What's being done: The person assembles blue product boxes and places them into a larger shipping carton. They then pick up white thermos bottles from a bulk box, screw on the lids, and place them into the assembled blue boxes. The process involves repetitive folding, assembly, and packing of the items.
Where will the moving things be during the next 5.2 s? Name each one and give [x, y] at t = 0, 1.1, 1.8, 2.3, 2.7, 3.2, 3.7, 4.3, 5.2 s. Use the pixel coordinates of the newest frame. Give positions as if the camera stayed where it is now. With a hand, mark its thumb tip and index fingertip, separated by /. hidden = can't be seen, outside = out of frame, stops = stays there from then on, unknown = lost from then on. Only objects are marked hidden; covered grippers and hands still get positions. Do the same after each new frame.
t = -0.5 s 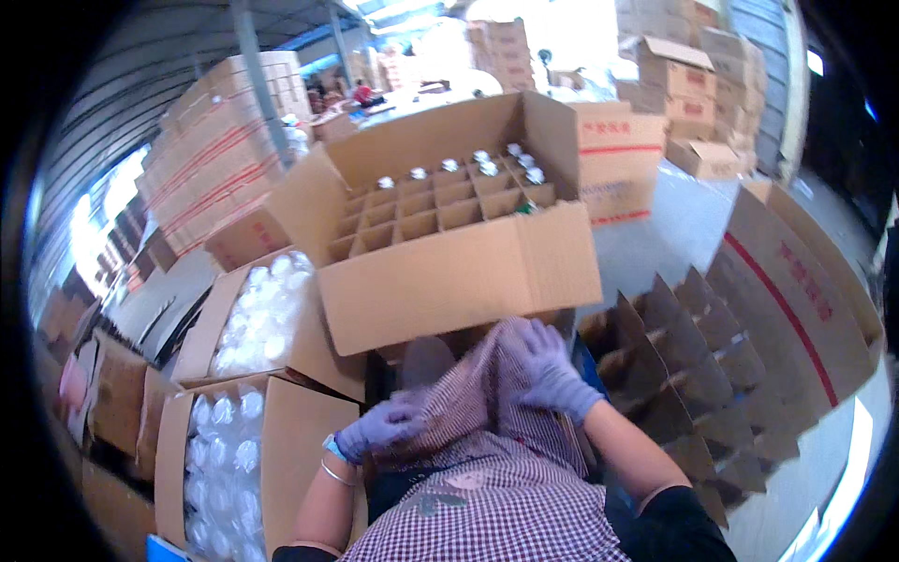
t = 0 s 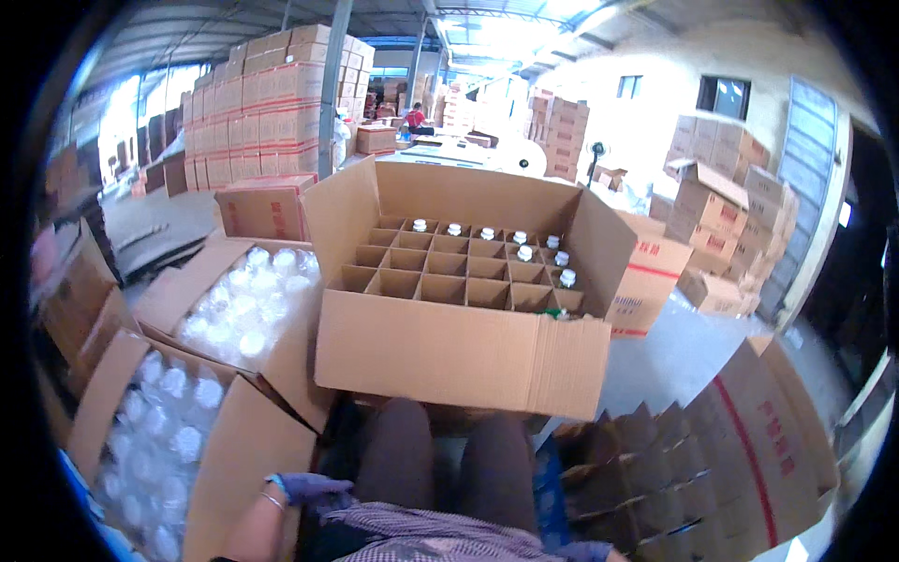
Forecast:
white thermos body with handle: [207, 400] [207, 400] [207, 400] [207, 400] [207, 400] [228, 417] [199, 350] [353, 373] [371, 352]
white thermos cup lid: [208, 391] [208, 391] [208, 391] [208, 391] [208, 391] [226, 404] [230, 307] [428, 395] [501, 276]
clear plastic bag: [207, 396] [207, 396] [207, 396] [207, 396] [202, 402] [161, 416] [158, 421] [164, 427] [164, 427]
white thermos base ring: hidden hidden hidden hidden hidden hidden [194, 395] [288, 354] [303, 344]
left hand: [346, 488]/[355, 497] [328, 422]/[329, 421] [256, 440]/[242, 439] [256, 435]/[238, 440] [168, 415]/[170, 418] [223, 453]/[220, 460] [215, 442]/[216, 449] [292, 362]/[303, 356] [294, 348]/[315, 345]
right hand: outside/[541, 561] [555, 462]/[554, 461] [428, 397]/[424, 388] [407, 421]/[397, 408] [406, 417]/[399, 405] [247, 414]/[234, 390] [230, 338]/[228, 281] [434, 421]/[430, 380] [440, 391]/[434, 339]

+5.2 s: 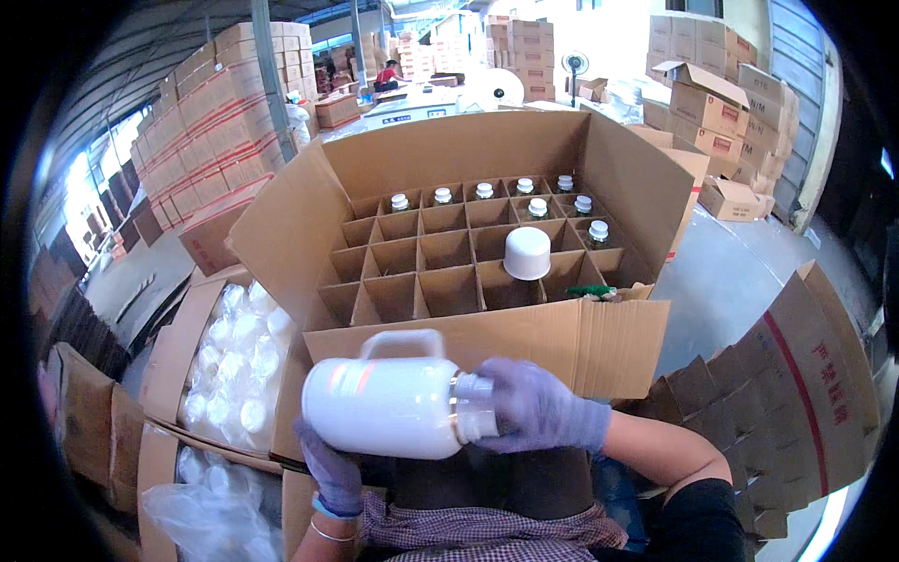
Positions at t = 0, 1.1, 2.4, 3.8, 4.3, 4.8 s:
white thermos body with handle: [386, 407] [459, 439] [511, 489] [400, 443] [366, 414] [382, 419]
white thermos cup lid: [527, 253] [527, 253] [527, 253] [527, 253] [495, 277] [494, 429]
white thermos base ring: [308, 403] [392, 312] stops
glass thermos liner with white stopper: [399, 204] [399, 204] [585, 426] [466, 429] [433, 385] hidden
left hand: [296, 424]/[321, 401] [404, 219]/[389, 212] [450, 531]/[425, 454] [411, 494]/[377, 440] [319, 451]/[339, 425] [340, 479]/[325, 450]
right hand: [483, 439]/[461, 375] [523, 452]/[541, 409] [595, 442]/[583, 405] [429, 476]/[463, 393] [507, 288]/[491, 247] [496, 420]/[481, 378]

